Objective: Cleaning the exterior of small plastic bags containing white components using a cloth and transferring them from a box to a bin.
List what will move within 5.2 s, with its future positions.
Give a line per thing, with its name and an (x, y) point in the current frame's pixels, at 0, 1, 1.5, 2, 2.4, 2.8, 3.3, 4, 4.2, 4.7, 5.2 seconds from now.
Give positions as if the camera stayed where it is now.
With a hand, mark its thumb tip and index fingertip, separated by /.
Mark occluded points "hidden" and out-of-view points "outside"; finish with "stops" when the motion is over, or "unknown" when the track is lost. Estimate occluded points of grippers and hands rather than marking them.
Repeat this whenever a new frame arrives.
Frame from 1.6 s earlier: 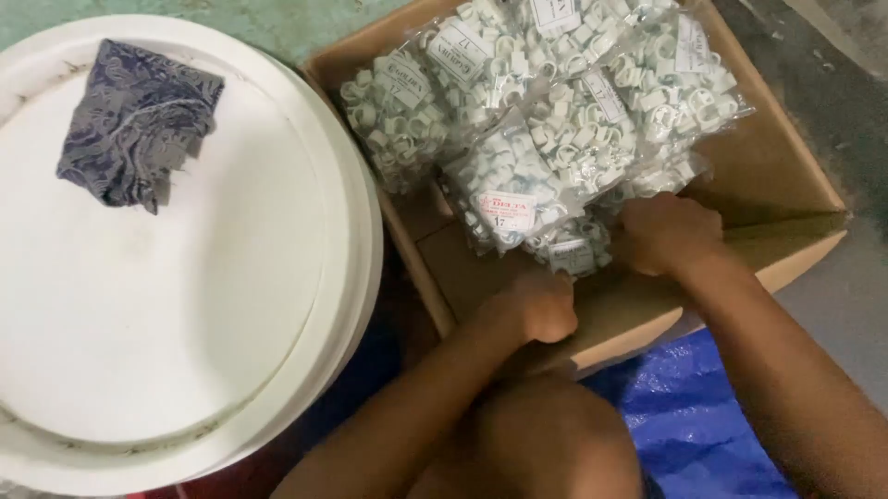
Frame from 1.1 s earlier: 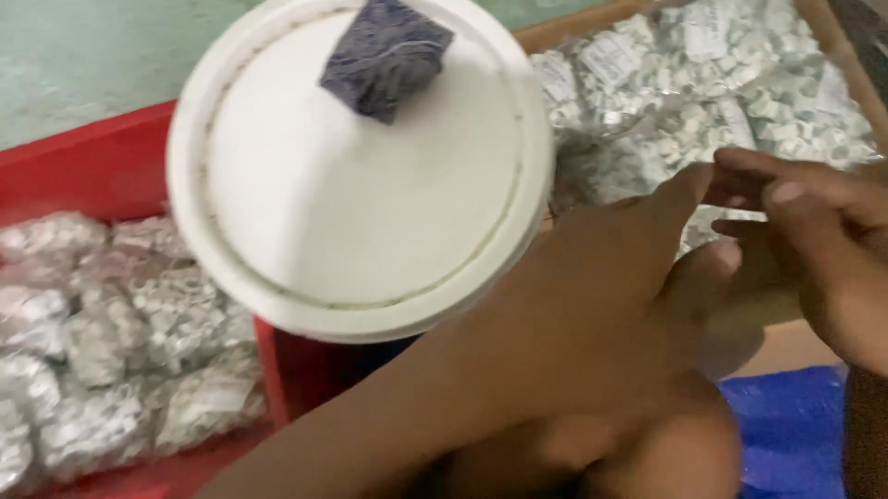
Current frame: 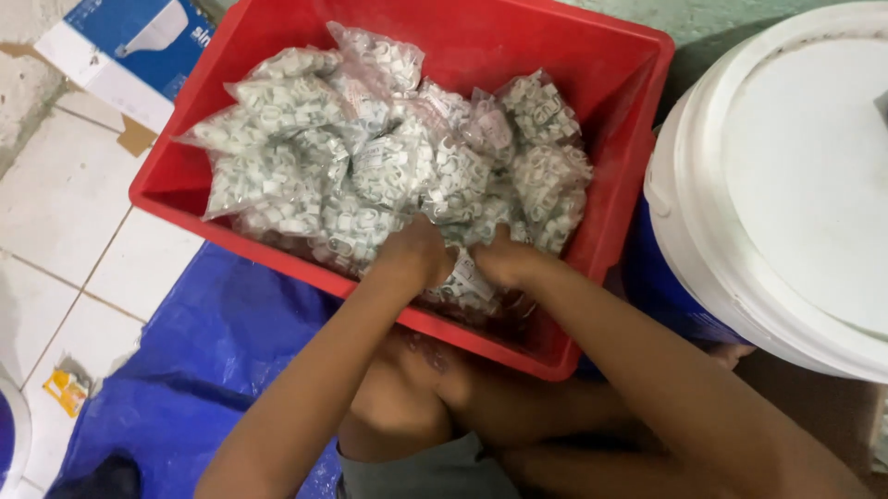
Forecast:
dark blue patterned cloth: (881, 105) (881, 105) (881, 105) outside outside (887, 282) outside (886, 190) outside outside outside
bag of white clips labeled Golden 17: (465, 277) (758, 176) outside outside outside outside outside outside outside outside outside
left hand: (455, 252)/(422, 235) (740, 139)/(731, 150) (853, 179)/outside outside outside (840, 242)/outside outside outside outside outside outside
right hand: (469, 245)/(501, 226) (829, 161)/(859, 111) outside outside outside outside outside outside outside outside outside

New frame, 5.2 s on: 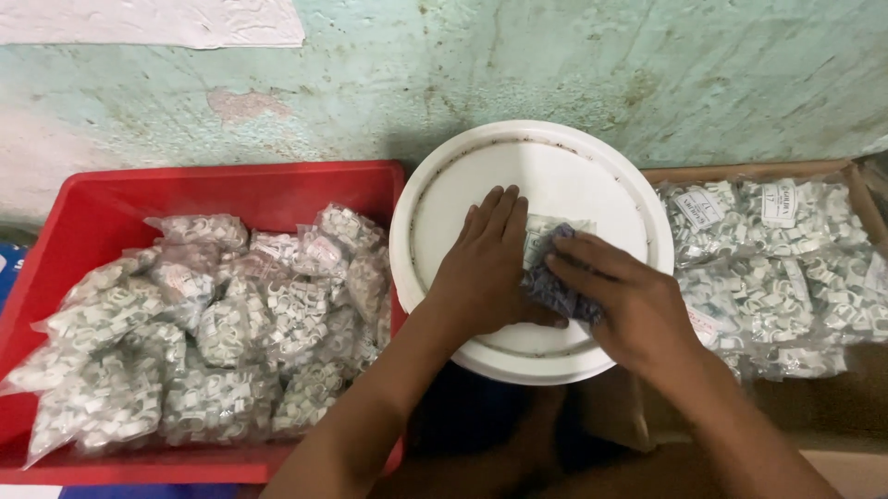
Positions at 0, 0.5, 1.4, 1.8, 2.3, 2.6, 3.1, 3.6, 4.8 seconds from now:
dark blue patterned cloth: (558, 277) (564, 292) (596, 275) (570, 285) (559, 253) (558, 268) (558, 240) (543, 222) (597, 241)
left hand: (561, 327)/(520, 200) (539, 301)/(519, 204) (577, 302)/(521, 204) (554, 309)/(525, 201) (563, 313)/(507, 193) (565, 313)/(505, 193) (566, 316)/(501, 194) (567, 321)/(505, 198) (570, 293)/(501, 189)
right hand: (588, 295)/(551, 260) (600, 326)/(551, 291) (629, 310)/(597, 261) (605, 316)/(560, 267) (596, 287)/(545, 238) (583, 295)/(546, 253) (593, 273)/(544, 229) (585, 247)/(528, 198) (601, 267)/(583, 227)

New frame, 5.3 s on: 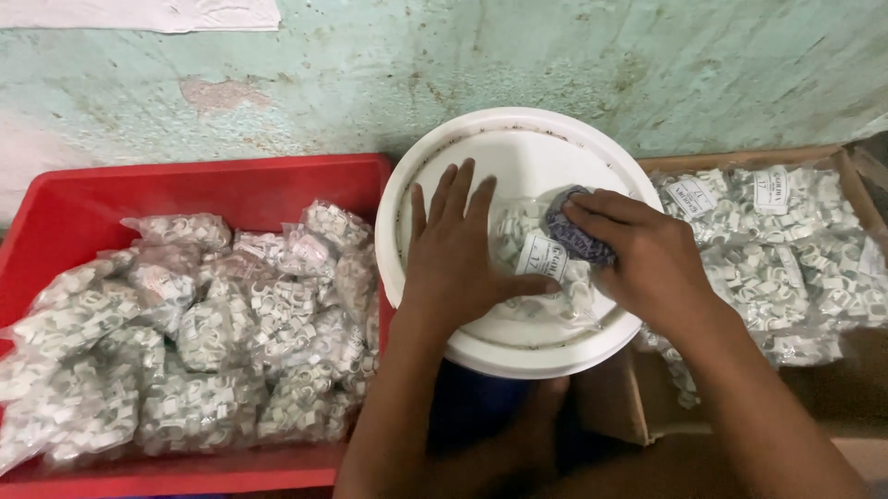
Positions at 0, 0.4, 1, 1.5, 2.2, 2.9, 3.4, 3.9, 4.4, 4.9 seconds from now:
dark blue patterned cloth: (576, 226) (531, 269) (526, 232) (537, 208) (577, 203) (564, 206) (555, 242) (553, 255) (573, 193) (579, 175)
bag of white clips labeled Golden 17: (542, 259) (547, 243) (540, 267) (545, 263) (556, 241) (553, 238) (547, 231) (545, 233) (553, 245) (548, 247)
left hand: (557, 288)/(488, 177) (518, 296)/(490, 209) (560, 311)/(481, 193) (555, 304)/(484, 193) (541, 274)/(525, 203) (539, 276)/(527, 205) (540, 276)/(515, 200) (536, 285)/(510, 197) (535, 289)/(509, 201) (501, 333)/(521, 226)
right hand: (615, 262)/(568, 208) (560, 282)/(517, 280) (567, 261)/(512, 235) (585, 227)/(526, 185) (604, 233)/(570, 177) (603, 226)/(557, 182) (597, 279)/(547, 229) (586, 281)/(541, 247) (611, 209)/(565, 168) (634, 228)/(643, 158)

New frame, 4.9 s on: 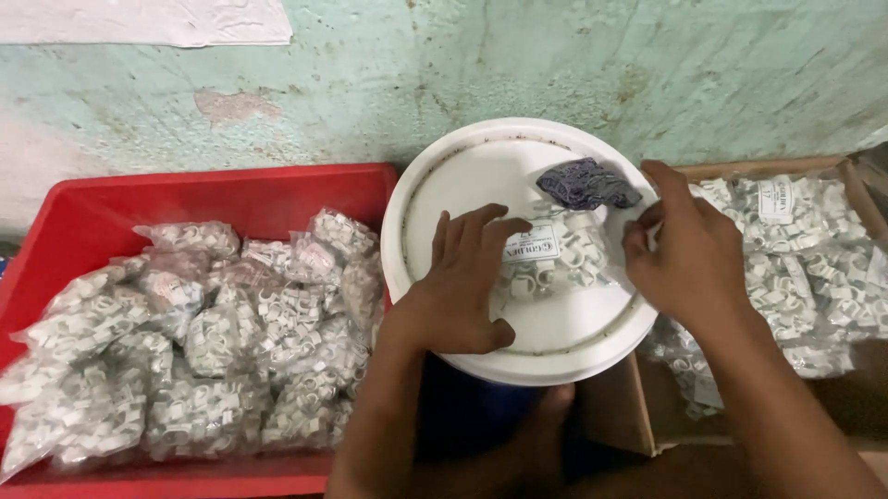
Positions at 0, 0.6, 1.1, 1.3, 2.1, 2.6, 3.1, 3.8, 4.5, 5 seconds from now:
dark blue patterned cloth: (587, 184) (587, 184) (569, 198) (594, 180) (537, 257) (547, 282) (539, 216) (540, 215) (550, 273) (528, 206)
bag of white clips labeled Golden 17: (552, 252) (539, 242) (526, 248) (531, 246) (532, 243) (534, 237) (531, 251) (533, 253) (533, 235) (534, 250)
left hand: (505, 337)/(526, 232) (518, 268)/(491, 196) (531, 266)/(509, 196) (543, 278)/(515, 201) (546, 294)/(500, 198) (516, 283)/(499, 194) (542, 295)/(497, 198) (545, 300)/(501, 202) (540, 297)/(499, 200) (538, 287)/(489, 198)
right hand: (638, 235)/(645, 166) (584, 239)/(597, 241) (604, 230)/(565, 194) (631, 212)/(606, 163) (584, 286)/(518, 252) (600, 319)/(530, 289) (578, 238)/(522, 190) (580, 236)/(525, 192) (589, 304)/(534, 269) (566, 214)/(509, 185)

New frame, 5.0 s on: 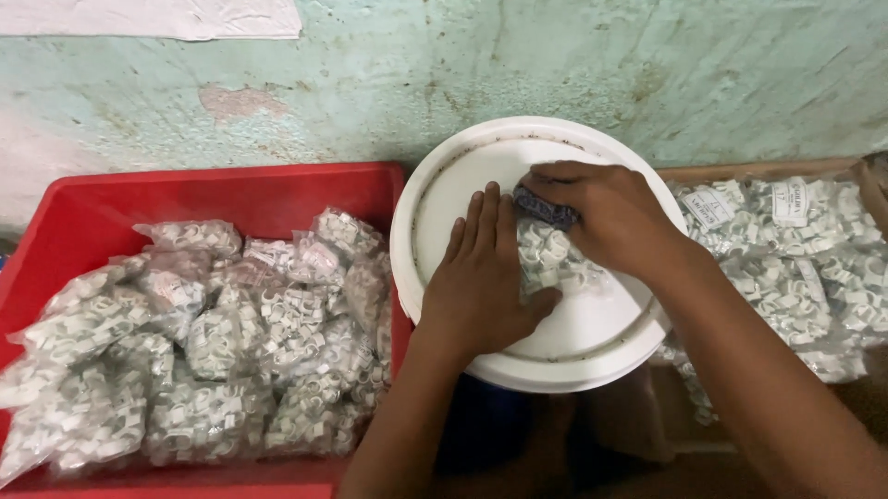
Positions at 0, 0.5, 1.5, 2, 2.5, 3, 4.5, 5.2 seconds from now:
dark blue patterned cloth: (545, 208) (549, 241) (503, 214) (537, 253) (562, 240) (534, 201) (522, 172) (522, 172)
bag of white clips labeled Golden 17: (551, 254) (543, 241) (540, 259) (519, 228) (528, 239) (534, 247) (798, 294) (837, 367)
left hand: (555, 292)/(505, 199) (552, 300)/(504, 200) (568, 297)/(468, 197) (567, 300)/(469, 201) (572, 303)/(472, 200) (570, 302)/(473, 202) (861, 356)/(797, 285) (823, 354)/(803, 351)
right hand: (583, 216)/(525, 186) (592, 267)/(527, 231) (529, 209)/(481, 203) (565, 269)/(512, 249) (590, 282)/(561, 216) (572, 224)/(524, 181) (863, 267)/(853, 275) outside/(869, 328)

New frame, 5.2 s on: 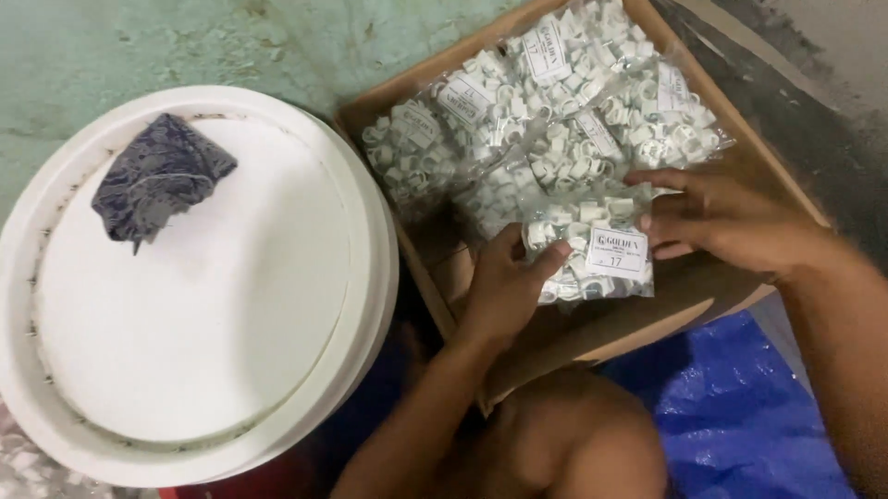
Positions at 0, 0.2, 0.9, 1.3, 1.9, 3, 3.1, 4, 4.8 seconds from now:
bag of white clips labeled Golden 17: (590, 247) (608, 252) (591, 264) (592, 264) (581, 272) hidden hidden hidden hidden
clear bag of white clips: (98, 432) (98, 432) (98, 432) (98, 432) (98, 432) (98, 432) (98, 432) (81, 450) (113, 330)
left hand: (563, 244)/(558, 241) (578, 255)/(575, 246) (572, 283)/(563, 275) (562, 282)/(554, 286) (559, 312)/(551, 320) outside outside outside outside
right hand: (640, 226)/(620, 180) (632, 232)/(642, 190) (618, 256)/(621, 246) (594, 239)/(649, 247) (584, 242)/(654, 257) outside outside outside outside

